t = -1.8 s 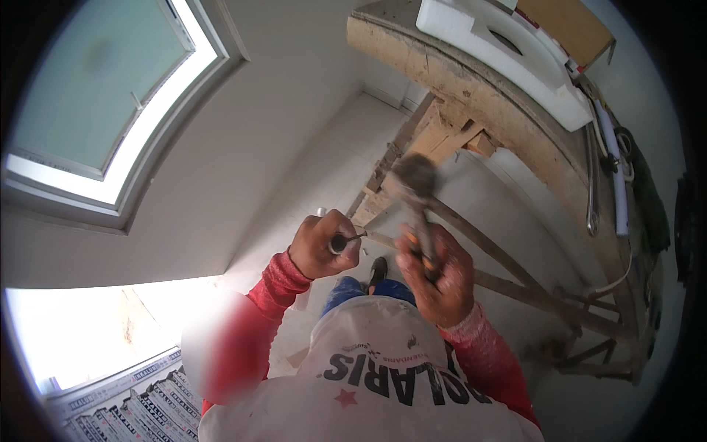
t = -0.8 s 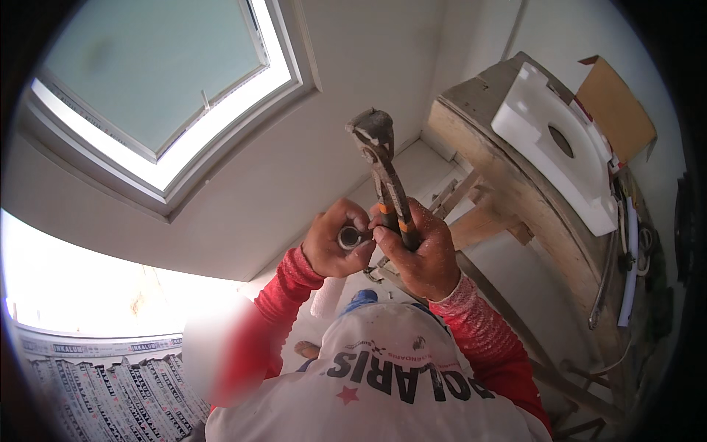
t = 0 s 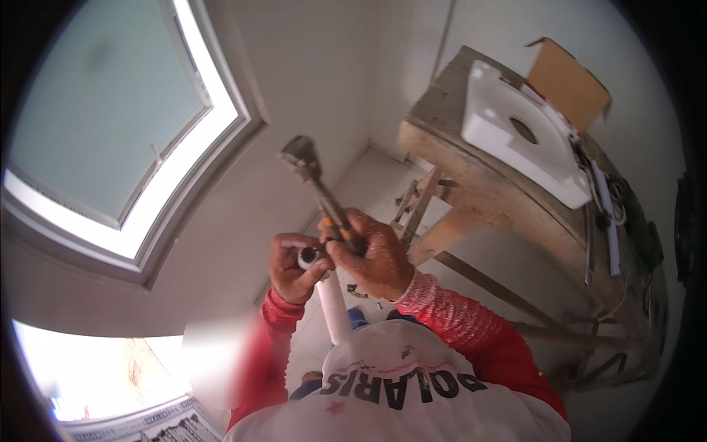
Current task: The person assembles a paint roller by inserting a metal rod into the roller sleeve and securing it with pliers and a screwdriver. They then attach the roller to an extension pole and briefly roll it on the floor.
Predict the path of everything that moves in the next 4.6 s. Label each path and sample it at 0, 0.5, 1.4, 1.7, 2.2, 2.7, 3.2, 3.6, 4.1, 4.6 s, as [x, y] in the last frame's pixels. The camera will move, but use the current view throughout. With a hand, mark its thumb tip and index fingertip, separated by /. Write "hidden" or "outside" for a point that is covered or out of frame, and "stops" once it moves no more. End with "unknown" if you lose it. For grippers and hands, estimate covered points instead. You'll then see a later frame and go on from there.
white paint roller: [320, 278] [298, 264] [258, 268] [246, 270] [246, 264] [267, 224] [255, 215] [263, 212] [268, 207] [287, 218]
pincer pliers with black and orange handles: [325, 199] [325, 203] [321, 257] [319, 246] [361, 256] [333, 232] [377, 256] [361, 256] [340, 211] [339, 239]
small dark screw: [326, 260] [314, 255] [300, 251] [296, 244] [291, 243] [313, 231] [292, 227] [299, 228] stops
left hand: [328, 265]/[303, 243] [318, 263]/[298, 248] [289, 252]/[284, 252] [285, 249]/[276, 249] [284, 247]/[274, 245] [302, 231]/[296, 226] [284, 224]/[277, 221] [288, 221]/[284, 219] [290, 215]/[287, 213] [293, 216]/[291, 213]
right hand: [332, 241]/[327, 224] [319, 249]/[318, 236] [344, 286]/[335, 254] [335, 272]/[330, 249] [331, 268]/[329, 248] [336, 258]/[341, 243] [322, 265]/[329, 246] [321, 265]/[327, 248] [329, 242]/[337, 228] [364, 275]/[348, 229]

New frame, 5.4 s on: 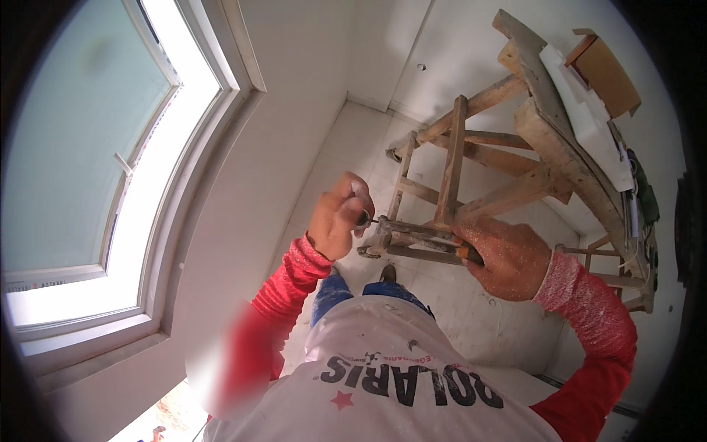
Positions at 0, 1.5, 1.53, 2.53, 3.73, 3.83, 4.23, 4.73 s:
white paint roller: [361, 218] [410, 302] [411, 302] [453, 322] [449, 344] [452, 347] [454, 345] [420, 312]
pincer pliers with black and orange handles: [429, 236] [464, 332] [465, 331] [455, 323] [496, 298] [494, 298] [481, 300] [497, 307]
small dark screw: [374, 221] [453, 321] [453, 321] hidden hidden hidden hidden hidden
left hand: [357, 198]/[361, 204] [451, 313]/[437, 306] [452, 311]/[437, 305] [443, 310]/[443, 307] [452, 336]/[444, 330] [455, 339]/[446, 334] [457, 335]/[449, 333] [419, 306]/[419, 298]
right hand: [469, 258]/[458, 231] [478, 357]/[470, 345] [477, 356]/[469, 345] [450, 348]/[444, 337] [490, 326]/[480, 299] [489, 326]/[480, 299] [483, 328]/[473, 300] [499, 334]/[490, 320]

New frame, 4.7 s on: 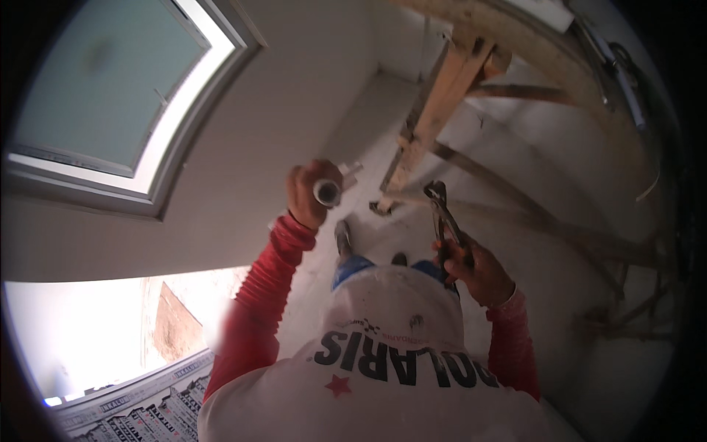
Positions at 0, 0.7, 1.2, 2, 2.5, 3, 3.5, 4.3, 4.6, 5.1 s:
white paint roller: [328, 191] [329, 219] [286, 240] [286, 217] [286, 220] [351, 187] [299, 198] [302, 103] [303, 88] [293, 83]
pincer pliers with black and orange handles: [447, 224] [420, 223] [401, 196] [409, 184] [402, 183] [463, 178] [451, 221] [440, 195] [419, 172] [399, 167]
left hand: [328, 185]/[324, 172] [322, 202]/[328, 209] [333, 183]/[345, 201] [342, 169]/[349, 185] [330, 156]/[350, 178] [329, 165]/[355, 181] [335, 156]/[358, 175] [369, 123]/[366, 139] [372, 119]/[368, 126] [359, 101]/[357, 112]
right hand: [449, 264]/[440, 244] [441, 253]/[426, 209] [426, 208]/[396, 175] [435, 194]/[426, 164] [418, 193]/[417, 168] [451, 202]/[444, 176] [462, 257]/[442, 229] [424, 195]/[439, 203] [394, 172]/[407, 188] [359, 172]/[380, 176]

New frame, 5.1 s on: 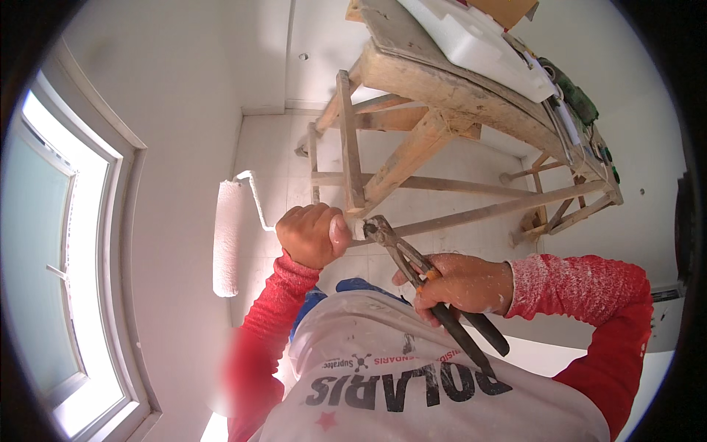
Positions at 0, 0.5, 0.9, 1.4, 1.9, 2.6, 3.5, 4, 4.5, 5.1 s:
white paint roller: [236, 212] [241, 212] [242, 217] [249, 244] [306, 234] [266, 237] hidden hidden hidden hidden
pincer pliers with black and orange handles: [414, 265] [420, 278] [415, 267] [394, 274] [407, 270] [415, 247] [557, 108] [575, 133] stops
green-handled screwdriver: hidden hidden hidden hidden hidden hidden [615, 159] [615, 159] [615, 159] [595, 142]
left hand: [339, 213]/[335, 221] [346, 221]/[340, 229] [341, 214]/[336, 221] [295, 186]/[305, 201] [278, 205]/[306, 225] [240, 208]/[270, 220] [260, 216]/[266, 208] [399, 162]/[392, 162] [449, 143]/[443, 143] [446, 222]/[443, 224]
right hand: [422, 307]/[405, 283] [424, 313]/[414, 289] [415, 303]/[409, 289] [411, 303]/[395, 270] [428, 299]/[397, 275] [435, 275]/[429, 269] [557, 120]/[558, 108] [595, 132]/[592, 129] [621, 162]/[621, 165] [600, 143]/[600, 140]

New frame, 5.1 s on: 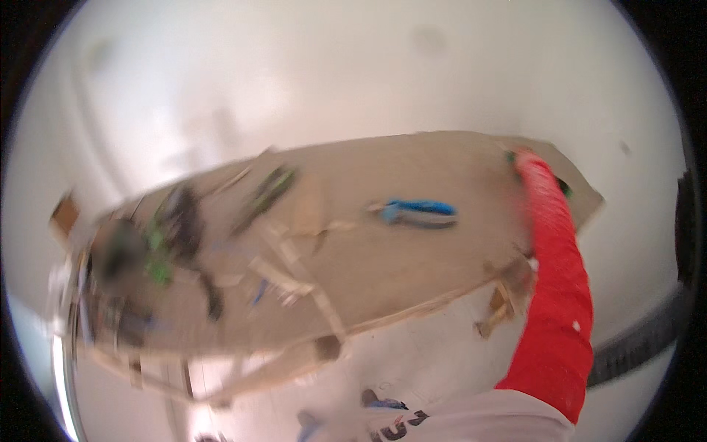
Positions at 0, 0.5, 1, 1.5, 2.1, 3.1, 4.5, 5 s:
green-handled screwdriver: [511, 157] [415, 301] outside outside outside outside outside outside
left hand: [207, 395]/[203, 397] outside outside outside outside outside outside outside

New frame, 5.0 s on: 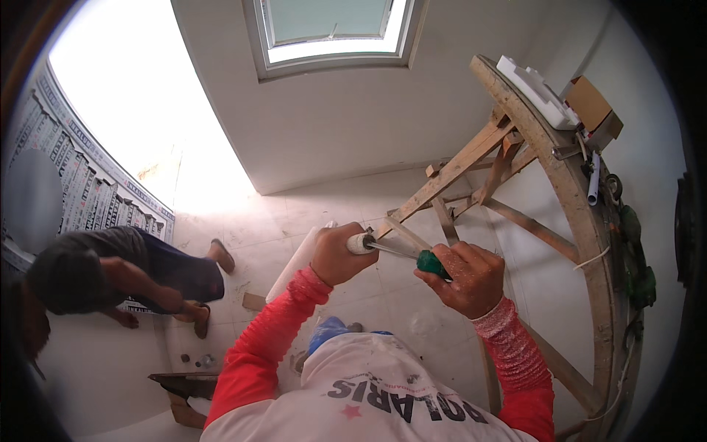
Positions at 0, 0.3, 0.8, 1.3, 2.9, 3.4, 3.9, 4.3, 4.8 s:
white paint roller: [303, 256] [307, 255] [306, 258] [314, 236] [382, 259] [371, 250] [367, 251] [360, 266] [369, 294]
green-handled screwdriver: [423, 260] [426, 266] [426, 262] [438, 256] [433, 351] [426, 348] [427, 350] [443, 370] outside
left hand: [376, 250]/[364, 245] [379, 251]/[366, 247] [382, 250]/[372, 242] [392, 246]/[379, 234] [395, 255]/[381, 257] [394, 251]/[379, 250] [388, 253]/[377, 251] [374, 274]/[366, 272] [373, 301]/[369, 300]
right hand: [420, 272]/[439, 252] [420, 278]/[442, 258] [421, 271]/[442, 255] [428, 269]/[447, 255] [422, 360]/[430, 353] [421, 357]/[430, 349] [422, 361]/[431, 351] [440, 381]/[448, 371] outside/[592, 435]

